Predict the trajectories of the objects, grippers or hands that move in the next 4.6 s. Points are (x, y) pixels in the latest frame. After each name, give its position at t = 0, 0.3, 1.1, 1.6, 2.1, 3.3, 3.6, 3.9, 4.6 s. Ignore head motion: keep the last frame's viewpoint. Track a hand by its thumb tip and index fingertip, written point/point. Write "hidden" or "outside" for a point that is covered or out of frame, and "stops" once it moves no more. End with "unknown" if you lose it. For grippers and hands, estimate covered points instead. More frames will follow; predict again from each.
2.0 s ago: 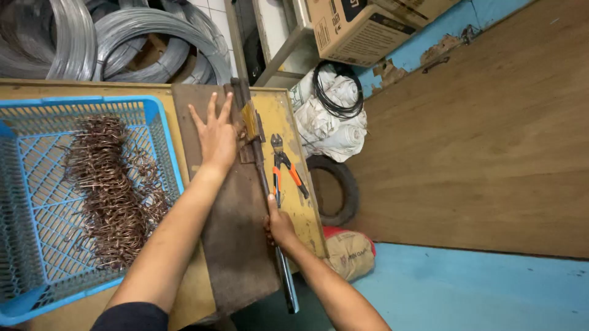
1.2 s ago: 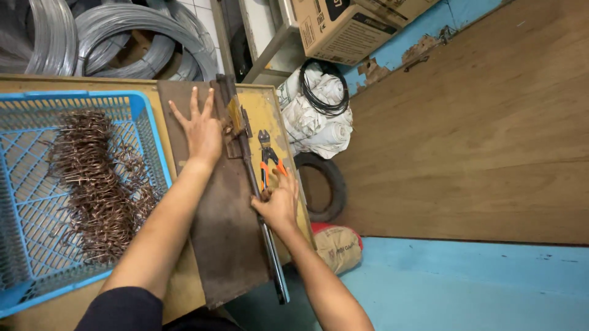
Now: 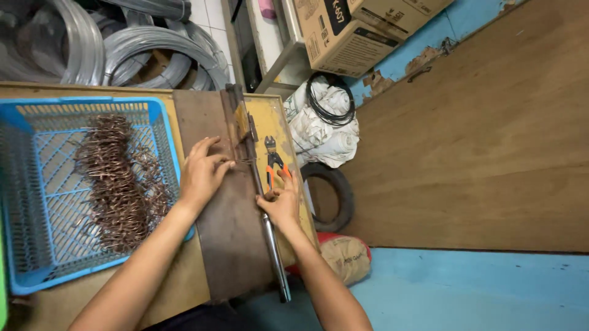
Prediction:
small copper wire piece: (241, 163) (237, 193) (134, 190) hidden hidden hidden hidden hidden hidden
small copper wire piece: hidden hidden hidden hidden hidden outside outside (100, 163) (205, 154)
left hand: (234, 164)/(229, 160) (232, 189)/(227, 187) (128, 191)/(125, 188) (70, 215)/(79, 204) outside outside outside (91, 175)/(94, 169) (192, 161)/(190, 156)
right hand: (258, 198)/(264, 198) (253, 197)/(264, 191) (146, 175)/(151, 168) (134, 169)/(131, 159) outside outside outside (106, 164)/(112, 158) (221, 151)/(217, 153)

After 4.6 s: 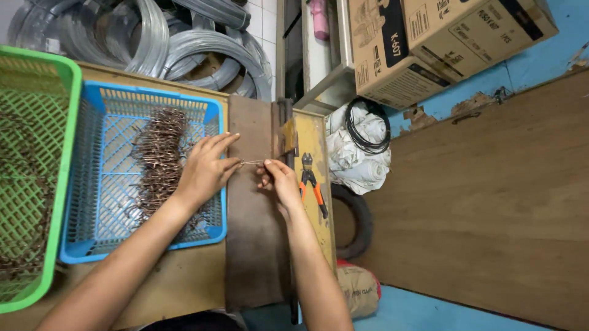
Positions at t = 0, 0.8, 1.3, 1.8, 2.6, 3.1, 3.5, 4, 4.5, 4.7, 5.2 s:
long steel lever of the bending press: (291, 204) (292, 210) (308, 206) (304, 207) (297, 212) (300, 216) (298, 214) stops
small copper wire piece: (252, 163) (271, 153) (278, 152) (279, 152) (284, 152) (285, 153) (283, 152) (287, 152) stops
left hand: (240, 168)/(239, 162) (262, 154)/(261, 151) (272, 152)/(271, 149) (277, 154)/(275, 151) (281, 153)/(282, 150) (285, 149)/(284, 149) (284, 144)/(282, 151) (281, 148)/(282, 147) (279, 148)/(281, 148) (282, 150)/(281, 147) (283, 147)/(281, 141)
right hand: (266, 162)/(261, 163) (288, 215)/(295, 215) (305, 211)/(311, 208) (301, 213)/(308, 211) (294, 214)/(299, 215) (304, 196)/(289, 229) (304, 196)/(294, 229) (295, 200)/(285, 234) stops

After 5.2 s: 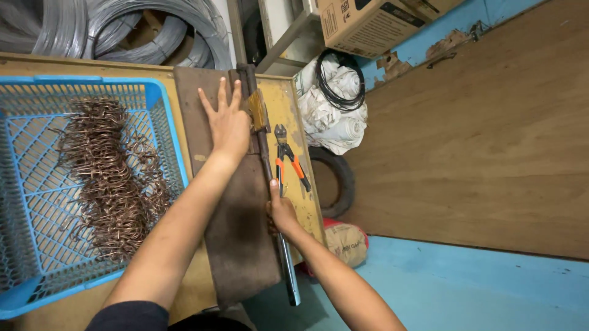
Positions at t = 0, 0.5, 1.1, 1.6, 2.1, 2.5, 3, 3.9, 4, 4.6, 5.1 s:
long steel lever of the bending press: (273, 191) (272, 191) (273, 196) (290, 182) (272, 194) (265, 193) stops
small copper wire piece: (254, 129) (254, 130) (247, 130) (248, 134) (240, 157) (213, 186) (143, 180) hidden hidden hidden hidden
left hand: (247, 123)/(243, 115) (244, 125)/(246, 124) (245, 128)/(245, 126) (245, 137)/(244, 132) (230, 159)/(227, 159) (202, 190)/(199, 188) (136, 184)/(132, 174) outside outside outside outside
right hand: (270, 181)/(263, 217) (270, 184)/(262, 215) (270, 195)/(278, 200) (286, 183)/(292, 187) (269, 198)/(278, 199) (243, 198)/(251, 185) (160, 194)/(160, 189) outside outside outside outside

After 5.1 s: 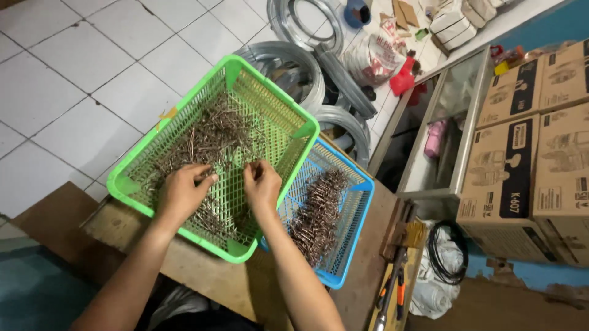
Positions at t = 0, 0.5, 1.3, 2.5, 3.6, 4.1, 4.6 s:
long steel lever of the bending press: (388, 292) (388, 292) (388, 292) (388, 292) (390, 306) (418, 309) (415, 309)
small copper wire piece: hidden hidden (202, 167) (343, 209) (395, 237) stops
left hand: (214, 177)/(211, 169) (210, 180)/(196, 161) (198, 171)/(192, 157) (334, 211)/(338, 209) (387, 233)/(387, 232) (385, 232)/(383, 229) (390, 236)/(388, 234)
right hand: (249, 167)/(250, 170) (240, 169)/(243, 163) (207, 163)/(214, 164) (352, 215)/(348, 213) (384, 309)/(387, 315) (412, 316)/(414, 324) (408, 316)/(411, 323)

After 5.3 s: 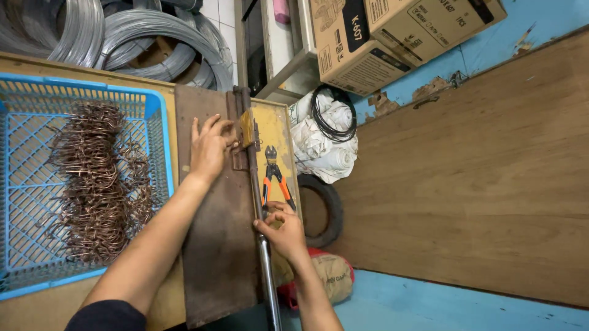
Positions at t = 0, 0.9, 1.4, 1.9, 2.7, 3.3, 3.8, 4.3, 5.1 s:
long steel lever of the bending press: (260, 213) (260, 218) (261, 215) (257, 206) (258, 205) (258, 210) (265, 209) (272, 203) (251, 206)
small copper wire piece: (239, 143) (239, 143) (242, 141) (243, 143) (245, 144) (246, 147) (242, 145) (240, 168) (168, 251)
left hand: (239, 144)/(238, 141) (241, 144)/(240, 140) (239, 142)/(241, 141) (241, 139)/(239, 135) (241, 139)/(241, 133) (241, 139)/(239, 136) (240, 145)/(240, 140) (231, 166)/(230, 162) (160, 246)/(162, 242)
right hand: (256, 223)/(264, 226) (264, 192)/(249, 231) (264, 193)/(250, 232) (257, 193)/(242, 232) (257, 195)/(242, 233) (253, 205)/(259, 211) (258, 211)/(269, 214) (267, 204)/(276, 205) (178, 261)/(174, 253)

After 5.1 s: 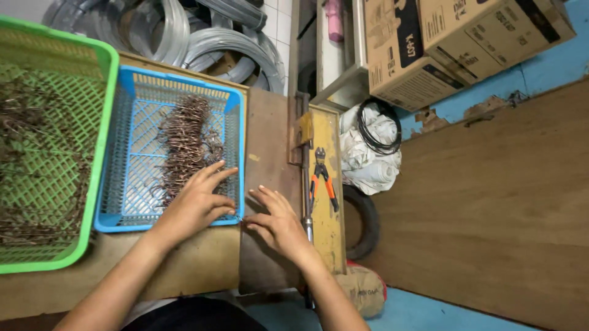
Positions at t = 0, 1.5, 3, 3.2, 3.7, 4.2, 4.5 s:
long steel lever of the bending press: (306, 202) (306, 202) (309, 205) (309, 205) (318, 201) stops
small copper wire piece: hidden hidden (278, 157) (288, 147) stops
left hand: (235, 212)/(235, 210) (10, 204)/outside (265, 159)/(265, 158) (276, 148)/(276, 147) (278, 141)/(278, 139) (284, 138)/(274, 117) (280, 149)/(277, 142)
right hand: (247, 227)/(245, 220) (33, 166)/(37, 165) (309, 200)/(319, 198) (306, 216)/(313, 218) (316, 211)/(321, 213) (322, 209)/(327, 210) (321, 211)/(326, 212)

